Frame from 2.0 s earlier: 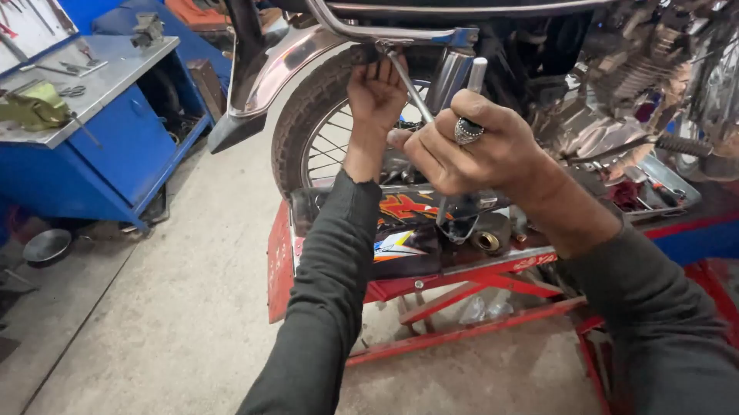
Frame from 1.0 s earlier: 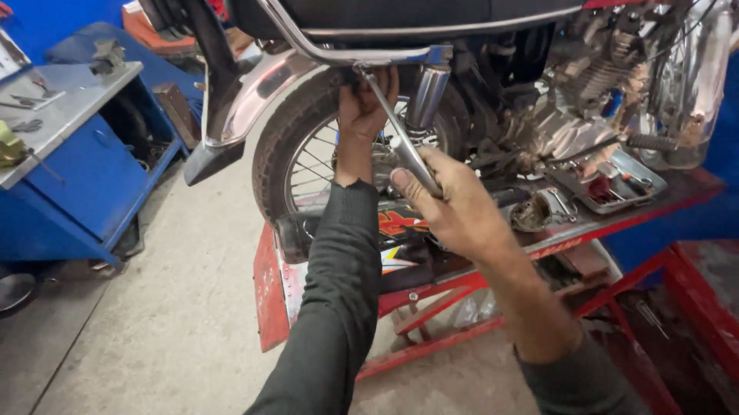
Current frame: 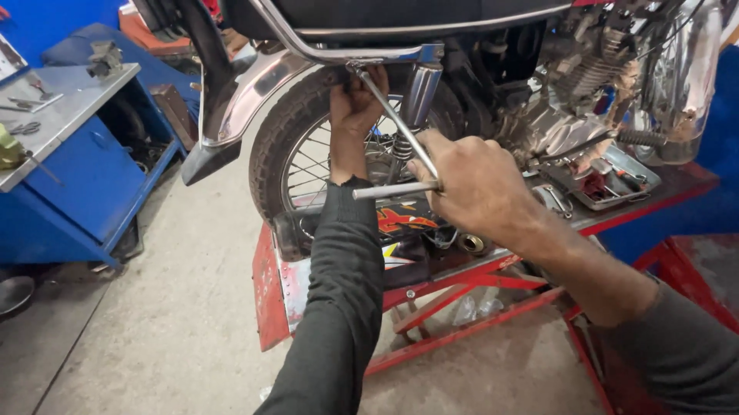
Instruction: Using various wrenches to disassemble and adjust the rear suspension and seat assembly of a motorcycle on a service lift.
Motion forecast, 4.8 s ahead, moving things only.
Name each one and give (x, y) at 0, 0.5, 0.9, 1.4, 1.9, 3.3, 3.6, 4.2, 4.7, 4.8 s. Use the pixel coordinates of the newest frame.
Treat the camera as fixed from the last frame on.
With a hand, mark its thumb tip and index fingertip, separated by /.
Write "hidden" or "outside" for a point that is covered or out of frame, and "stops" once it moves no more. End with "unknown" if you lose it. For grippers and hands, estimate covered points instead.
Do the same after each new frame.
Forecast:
chrome T-handle socket wrench: (404, 131) (403, 133) (403, 133) (401, 136) (401, 135) (398, 134) (388, 135) (424, 140) (404, 149) (404, 138)
left hand: (344, 72)/(352, 68) (341, 70)/(350, 72) (340, 71)/(354, 72) (339, 71)/(358, 67) (339, 68)/(355, 71) (346, 66)/(354, 66) (347, 101)/(362, 87) (380, 76)/(377, 84) (365, 71)/(368, 89) (373, 71)/(374, 92)
right hand: (411, 164)/(429, 156) (411, 167)/(429, 158) (408, 168)/(423, 155) (407, 169)/(419, 152) (406, 166)/(420, 152) (392, 162)/(410, 149) (362, 205)/(387, 126) (470, 200)/(426, 196) (379, 191)/(387, 183) (392, 206)/(397, 140)

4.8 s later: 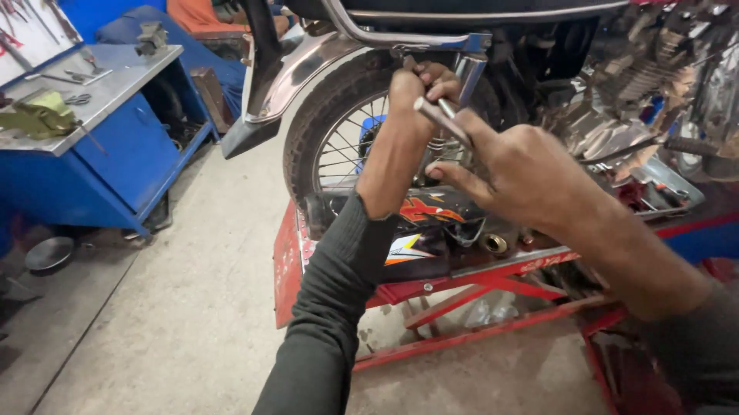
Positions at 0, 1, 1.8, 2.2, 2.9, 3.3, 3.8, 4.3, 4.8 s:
chrome T-handle socket wrench: (448, 115) (461, 120) (458, 115) (460, 115) (466, 119) (460, 120) (469, 115) (472, 123) (478, 124)
left hand: (419, 51)/(419, 71) (426, 53)/(417, 69) (429, 54)/(423, 65) (432, 59)/(420, 67) (431, 58)/(419, 67) (421, 52)/(422, 64) (425, 52)/(421, 63) (424, 56)/(428, 68) (426, 49)/(431, 64)
right hand: (435, 176)/(445, 110) (458, 164)/(472, 103) (455, 146)/(471, 100) (489, 164)/(480, 174) (471, 169)/(505, 163) (464, 173)/(472, 127) (500, 144)/(497, 147) (471, 149)/(442, 122) (493, 150)/(491, 110)

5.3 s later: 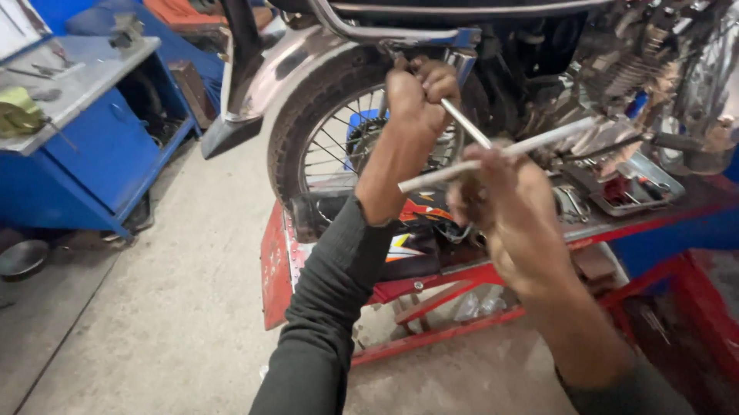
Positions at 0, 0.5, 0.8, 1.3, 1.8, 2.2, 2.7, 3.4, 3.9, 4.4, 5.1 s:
left hand: (409, 51)/(413, 70) (406, 51)/(412, 65) (411, 52)/(414, 64) (409, 51)/(413, 67) (410, 50)/(413, 65) (413, 53)/(415, 68) (412, 49)/(412, 63) (401, 54)/(406, 52) (394, 51)/(405, 48) (384, 47)/(401, 55) (391, 48)/(396, 50)
right hand: (483, 153)/(465, 164) (505, 171)/(491, 124) (492, 185)/(521, 174) (447, 168)/(453, 146) (468, 165)/(498, 131) (504, 200)/(525, 197) (446, 140)/(458, 150) (522, 179)/(572, 167) (534, 182)/(569, 189) (521, 179)/(523, 182) (500, 158)/(485, 127)

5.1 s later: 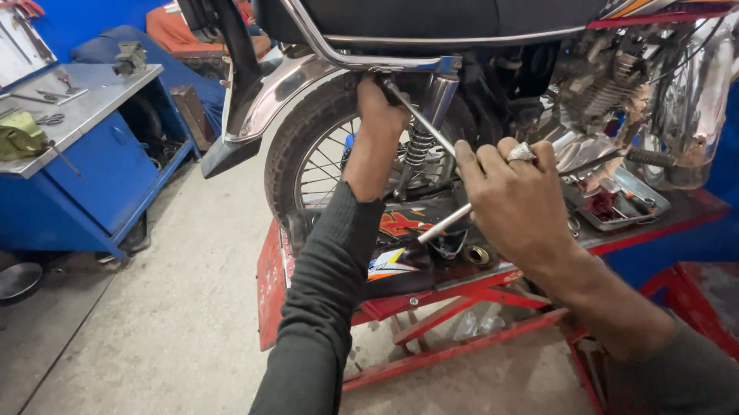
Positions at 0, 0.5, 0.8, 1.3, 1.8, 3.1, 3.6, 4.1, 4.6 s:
chrome T-handle socket wrench: (436, 135) (474, 152) (474, 156) (462, 167) (469, 220) (366, 302) (368, 300) (362, 305) (371, 330)
left hand: (381, 72)/(386, 74) (377, 82)/(380, 73) (371, 73)/(382, 77) (361, 99)/(369, 103) (401, 206)/(408, 220) (307, 301)/(309, 296) (309, 294)/(310, 290) (303, 293)/(305, 289) (323, 287)/(328, 292)
right hand: (479, 168)/(464, 141) (501, 186)/(503, 164) (509, 188)/(505, 169) (508, 199)/(501, 190) (519, 235)/(504, 234) (401, 301)/(388, 310) (396, 312)/(387, 318) (392, 320)/(382, 325) (405, 346)/(398, 355)

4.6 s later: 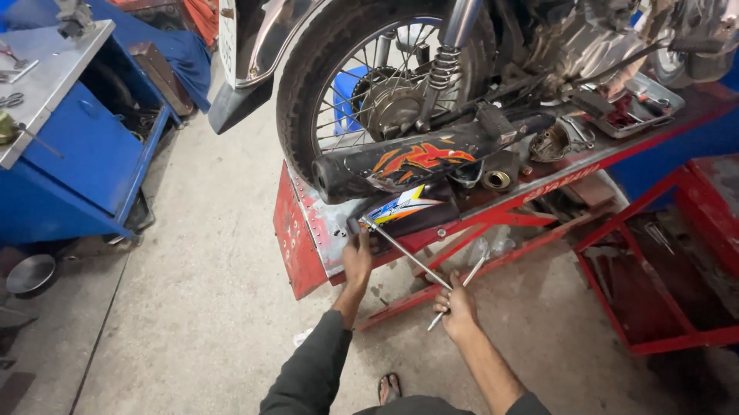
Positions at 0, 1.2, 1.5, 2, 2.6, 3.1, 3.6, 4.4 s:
chrome T-handle socket wrench: (418, 263) (476, 116) (470, 86) (465, 71) (457, 71) (469, 83) (463, 77) (459, 72)
left hand: (367, 229)/(370, 234) (384, 6)/(359, 0) outside outside outside outside outside outside
right hand: (453, 272)/(448, 281) (501, 168)/(481, 159) (491, 136)/(473, 129) (490, 128)/(471, 119) (483, 129)/(462, 120) (495, 139)/(473, 131) (489, 135)/(466, 126) (486, 133)/(464, 124)

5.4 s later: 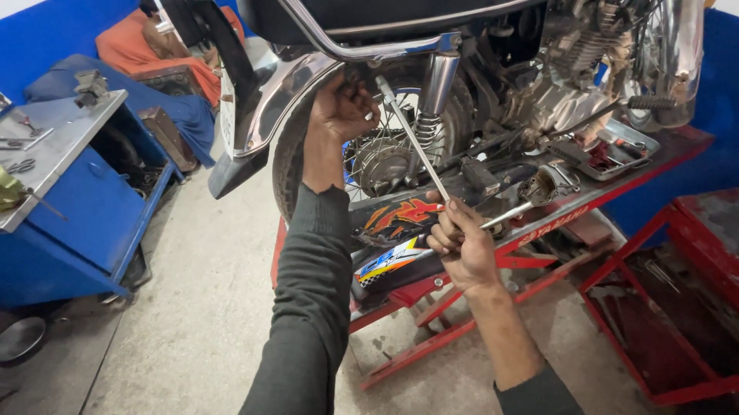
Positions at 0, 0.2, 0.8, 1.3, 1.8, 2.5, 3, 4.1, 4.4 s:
chrome T-handle socket wrench: (421, 154) (425, 153) (401, 233) (271, 283) (166, 253) (198, 139) (246, 93) (288, 40) (296, 43)
left hand: (344, 71)/(353, 82) (347, 73)/(352, 80) (351, 179)/(355, 170) (220, 250)/(225, 224) (125, 218)/(139, 202) (181, 108)/(190, 94) (246, 61)/(259, 53) (304, 21)/(310, 24) (306, 38)/(309, 44)
right hand: (451, 204)/(430, 195) (456, 205)/(436, 196) (446, 278)/(424, 274) (314, 316)/(296, 318) (198, 291)/(187, 288) (212, 175)/(207, 169) (242, 124)/(244, 118) (281, 34)/(289, 39) (291, 48)/(297, 52)

